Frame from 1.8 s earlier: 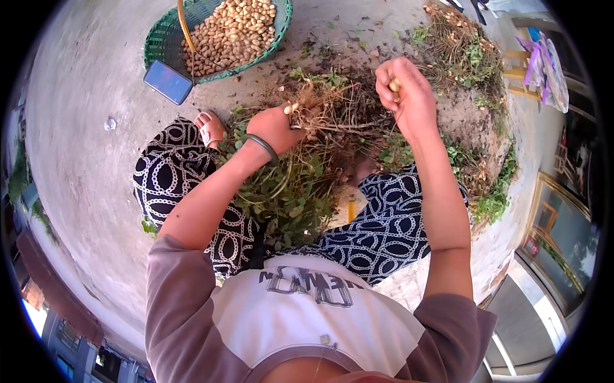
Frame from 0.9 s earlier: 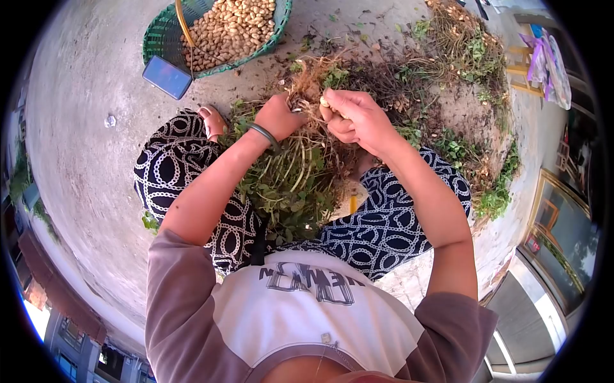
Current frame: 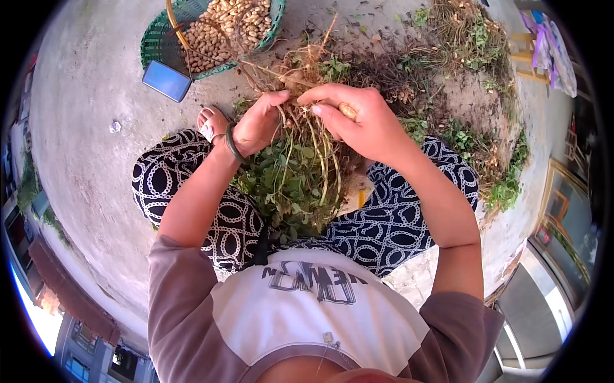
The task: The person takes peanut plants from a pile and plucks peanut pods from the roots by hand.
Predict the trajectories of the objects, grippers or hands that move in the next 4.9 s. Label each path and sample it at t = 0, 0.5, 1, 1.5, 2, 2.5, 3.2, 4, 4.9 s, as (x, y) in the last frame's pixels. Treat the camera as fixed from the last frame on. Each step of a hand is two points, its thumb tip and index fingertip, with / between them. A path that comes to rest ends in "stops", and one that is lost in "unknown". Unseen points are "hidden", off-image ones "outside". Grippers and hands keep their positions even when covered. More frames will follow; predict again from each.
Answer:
leafy peanut plant with roots: (297, 139) (282, 113) (282, 113) (282, 113) hidden hidden hidden hidden hidden
leafy peanut plant with pod cluster: hidden hidden hidden (403, 119) (405, 106) (321, 123) (305, 127) (306, 134) (303, 133)
handful of peanut pods: (347, 111) (401, 68) hidden hidden hidden hidden hidden hidden hidden
handful of peanut pods: hidden hidden hidden hidden hidden hidden hidden (357, 64) (375, 74)
left hand: (278, 93)/(299, 96) (313, 185)/(311, 136) unknown
right hand: (319, 109)/(308, 102) (390, 43)/(379, 41) unknown

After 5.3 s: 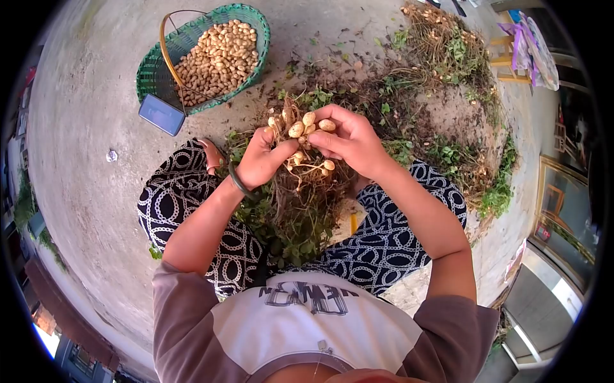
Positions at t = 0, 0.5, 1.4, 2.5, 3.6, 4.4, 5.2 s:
leafy peanut plant with pod cluster: (297, 168) (298, 167) (296, 169) (292, 169) (295, 177) (279, 149) hidden
handful of peanut pods: (327, 126) (332, 127) (339, 127) (326, 153) (337, 144) hidden hidden
left hand: (295, 144)/(304, 135) (297, 141)/(304, 139) (303, 144)/(305, 142) (299, 131)/(296, 139) (304, 153)/(294, 145) (298, 234)/(304, 189) (314, 201)/(308, 189)
right hand: (312, 136)/(307, 124) (320, 125)/(322, 116) (321, 127)/(311, 122) (309, 152)/(305, 139) (325, 135)/(314, 134) (407, 41)/(402, 34) (470, 156)/(471, 174)

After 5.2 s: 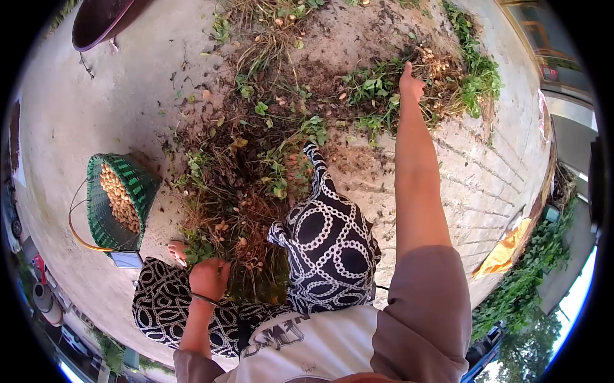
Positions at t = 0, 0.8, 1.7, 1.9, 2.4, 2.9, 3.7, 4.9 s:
peanut plant with long taproot: (264, 56) (264, 56) (239, 77) (197, 115) (166, 233) (175, 240) (193, 244) (184, 244)
handful of peanut pods: hidden hidden hidden hidden hidden hidden (143, 271) (129, 263)
left hand: (230, 272)/(221, 264) (185, 260)/(177, 246) (157, 246)/(143, 231) (132, 257)/(119, 242) (130, 254)/(137, 241) (133, 255)/(141, 241) (161, 262)/(163, 259) (145, 272)/(151, 258)
right hand: (403, 68)/(423, 87) (378, 127)/(371, 111) (244, 66)/(249, 63) (179, 137)/(186, 119) (165, 292)/(147, 279) (162, 269)/(155, 260) (138, 270)/(137, 263) (118, 261)/(123, 255)

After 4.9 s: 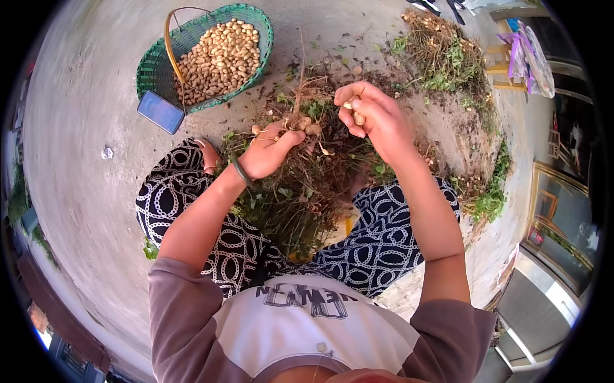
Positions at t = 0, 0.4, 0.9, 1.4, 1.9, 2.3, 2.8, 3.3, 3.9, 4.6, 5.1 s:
peanut plant with long taproot: (291, 148) (293, 153) (289, 157) (281, 155) (249, 151) (278, 135) (278, 135) hidden hidden hidden hidden
pile of peanut plants with pods: (445, 54) (445, 54) (445, 54) (445, 54) (445, 54) (445, 54) (445, 54) (448, 48) (427, 72) (420, 81) (420, 81)
peanut plant with dense pods: hidden hidden hidden hidden hidden hidden hidden hidden hidden (413, 89) (313, 110)
handful of peanut pods: (356, 113) (336, 134) (327, 127) (327, 122) (346, 138) (352, 97) hidden hidden hidden hidden hidden
left hand: (302, 134)/(312, 130) (305, 142)/(315, 132) (306, 136)/(316, 141) (302, 130)/(313, 138) (277, 115)/(273, 137) (302, 234)/(309, 195) (326, 181)/(327, 162) (334, 162)/(335, 144) (334, 159)/(337, 140) (370, 121)/(363, 118) (323, 89)/(336, 88)
right hand: (350, 99)/(340, 100) (318, 142)/(313, 128) (314, 129)/(321, 120) (327, 120)/(335, 114) (342, 113)/(333, 124) (347, 80)/(340, 77) (293, 29)/(294, 12) (440, 57)/(466, 64) (408, 106)/(421, 104) (408, 96)/(417, 97) (321, 151)/(321, 120)

